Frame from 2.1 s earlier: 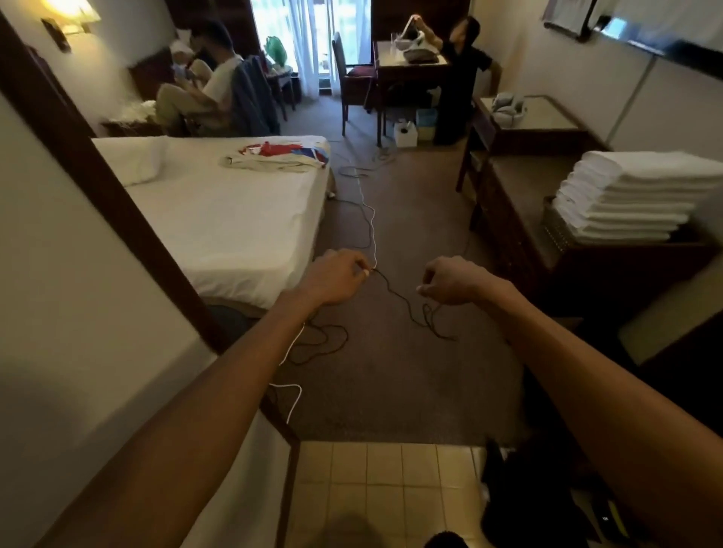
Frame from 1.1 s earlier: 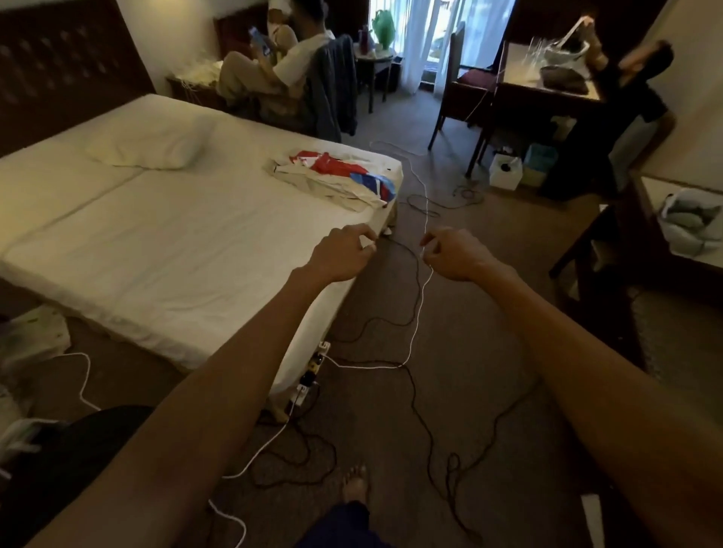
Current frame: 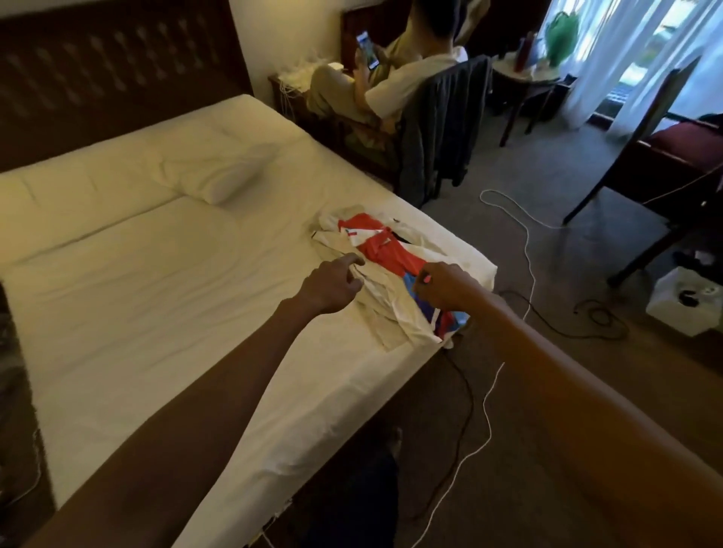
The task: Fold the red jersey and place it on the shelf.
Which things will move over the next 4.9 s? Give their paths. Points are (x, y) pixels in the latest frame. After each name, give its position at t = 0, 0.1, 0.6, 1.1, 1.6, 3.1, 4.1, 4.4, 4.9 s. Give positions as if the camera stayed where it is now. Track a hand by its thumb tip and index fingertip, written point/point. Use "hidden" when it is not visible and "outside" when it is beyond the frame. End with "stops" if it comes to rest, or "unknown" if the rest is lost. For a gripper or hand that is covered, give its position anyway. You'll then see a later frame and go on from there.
red, white and blue jersey: (393, 258) (393, 258) (393, 258) (393, 258) (395, 262) (184, 128) (228, 182) (193, 172) (127, 164)
left hand: (363, 280)/(363, 264) (370, 253)/(370, 238) (380, 194)/(376, 190) (362, 219)/(353, 224) (355, 219)/(354, 226) (84, 34)/(82, 66) outside outside outside
right hand: (415, 286)/(419, 283) (423, 260)/(427, 258) (417, 197)/(419, 200) (393, 219)/(391, 220) (384, 215)/(384, 216) (82, 10)/(98, 37) outside (84, 90)/(65, 113) (122, 111)/(83, 114)

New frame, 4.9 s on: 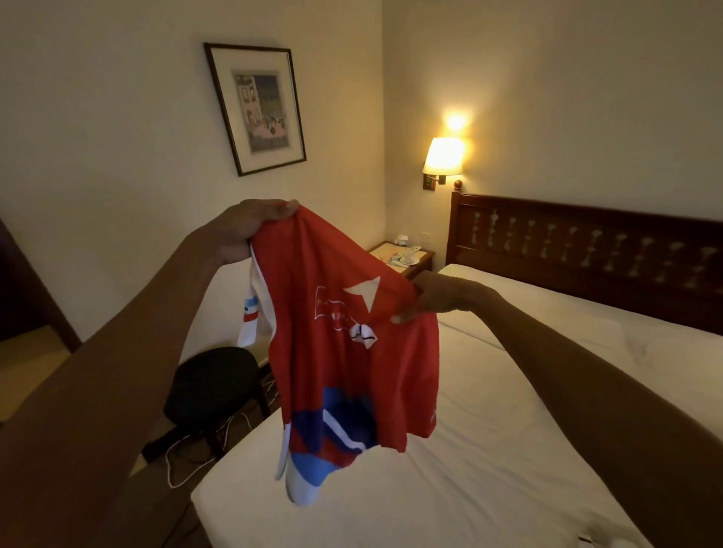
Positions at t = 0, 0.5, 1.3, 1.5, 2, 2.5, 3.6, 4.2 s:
red, white and blue jersey: (345, 345) (337, 358) (343, 356) (329, 362) (277, 357) (291, 405) outside (343, 500)
left hand: (297, 206)/(306, 216) (250, 238)/(251, 238) (253, 259)/(255, 263) (239, 253)/(240, 254) (192, 238)/(174, 264) (196, 294)/(197, 317) (325, 504)/(333, 508) (268, 447)/(272, 452)
right hand: (391, 317)/(393, 301) (389, 286)/(397, 276) (400, 232)/(393, 242) (395, 230)/(390, 231) (366, 227)/(386, 247) (425, 283)/(424, 290) (494, 387)/(509, 394) (338, 385)/(347, 390)

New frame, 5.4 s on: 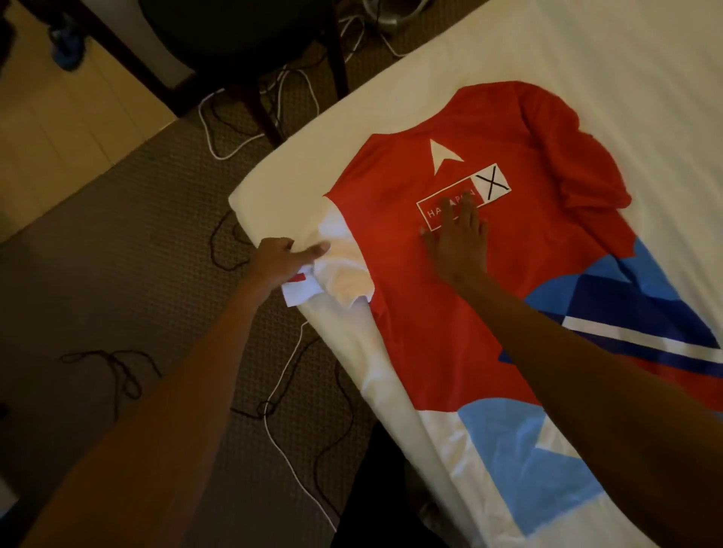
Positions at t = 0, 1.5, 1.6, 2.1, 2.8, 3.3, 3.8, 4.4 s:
red, white and blue jersey: (497, 294) (486, 298) (492, 299) (497, 306) (492, 295) (492, 298) (539, 275) (533, 267)
left hand: (328, 245)/(309, 261) (407, 364)/(393, 370) (420, 374)/(406, 378) (384, 358)/(365, 363) (307, 266)/(280, 252) (305, 230)/(303, 230) (499, 85)/(488, 102) (387, 163)/(373, 152)
right hand: (421, 227)/(447, 198) (536, 508)/(557, 544) (524, 504)/(530, 532) (520, 544)/outside (480, 476)/(470, 474) (491, 508)/(469, 510) (671, 449)/(666, 456) (485, 248)/(503, 252)

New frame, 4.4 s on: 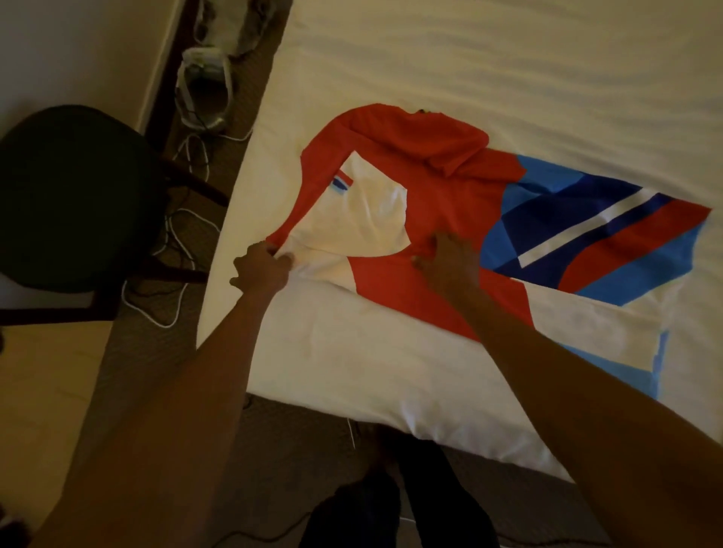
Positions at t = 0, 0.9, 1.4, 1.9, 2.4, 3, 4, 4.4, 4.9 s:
red, white and blue jersey: (463, 232) (461, 234) (461, 234) (461, 234) (475, 230) (465, 240) (469, 245) stops
left hand: (292, 253)/(275, 251) (433, 282)/(437, 259) (493, 301)/(500, 268) (497, 293)/(497, 266) (311, 238)/(298, 214) (295, 236)/(291, 230) (288, 250)/(286, 237) (298, 268)/(298, 260) (351, 269)/(349, 241)
right hand: (414, 256)/(430, 246) (478, 298)/(490, 285) (577, 337)/(607, 312) (601, 326)/(611, 313) (358, 198)/(345, 171) (385, 186)/(387, 177) (418, 304)/(408, 262) (408, 227)/(421, 225) (376, 266)/(386, 235)

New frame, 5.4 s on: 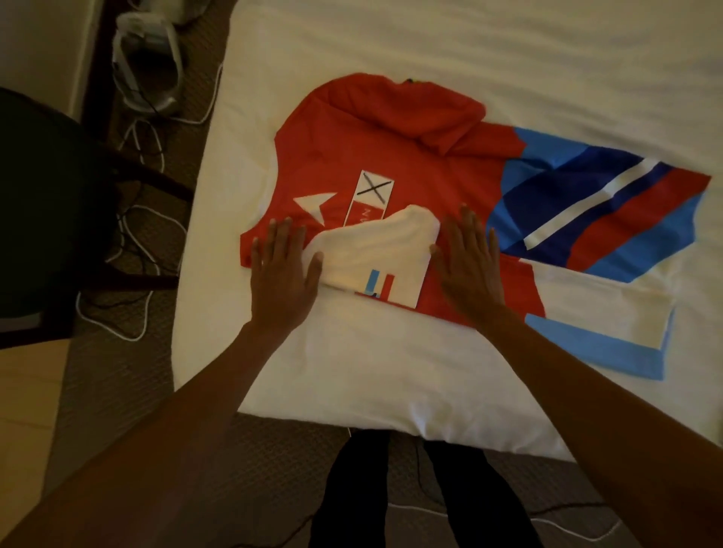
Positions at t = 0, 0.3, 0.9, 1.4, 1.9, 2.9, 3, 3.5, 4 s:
red, white and blue jersey: (480, 226) (480, 226) (471, 229) (476, 216) (482, 210) (476, 249) (475, 249) (467, 249) (463, 242)
left hand: (319, 256)/(299, 226) (407, 161)/(403, 140) (464, 96)/(451, 88) (476, 49)/(453, 23) (448, 50)/(423, 43) (395, 249)/(380, 248) (353, 218)/(346, 220) (299, 141)/(277, 145) (289, 113)/(286, 123)
right hand: (435, 247)/(450, 215) (530, 191)/(541, 174) (592, 151)/(596, 150) (593, 165)/(606, 144) (655, 160)/(698, 150) (618, 280)/(624, 250) (565, 246)/(562, 225) (430, 191)/(443, 167) (453, 153)/(452, 160)

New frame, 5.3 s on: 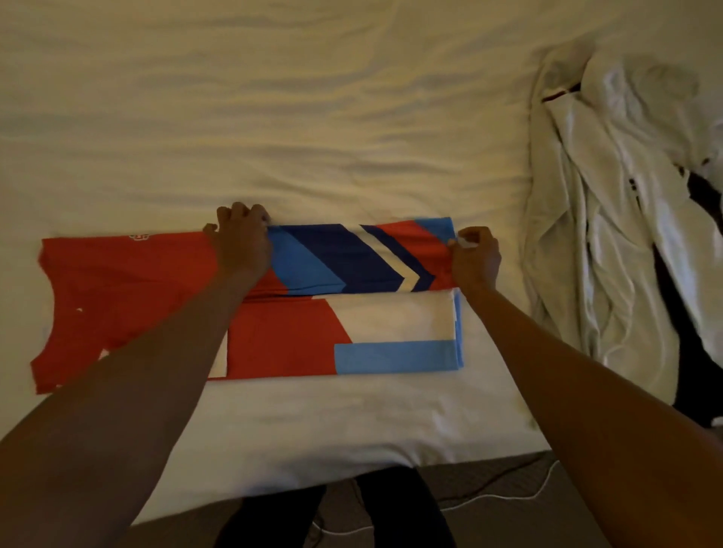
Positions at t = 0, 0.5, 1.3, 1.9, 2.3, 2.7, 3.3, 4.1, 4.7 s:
red, white and blue jersey: (260, 303) (259, 301) (257, 309) (250, 313) (225, 315) (246, 309) (247, 308) (253, 299) (266, 308)
left hand: (256, 231)/(263, 225) (336, 280)/(337, 276) (245, 289)/(254, 276) (84, 354)/(108, 310) (74, 311)/(95, 295) (93, 258)/(93, 241) (138, 275)/(123, 243) (394, 343)/(387, 326) (454, 354)/(459, 335)
right hand: (453, 240)/(462, 237) (449, 250)/(455, 249) (407, 258)/(410, 230) (142, 366)/(146, 345) (156, 269)/(164, 263) (197, 248)/(213, 228) (190, 315)/(197, 302) (444, 258)/(465, 257) (435, 261)/(446, 259)

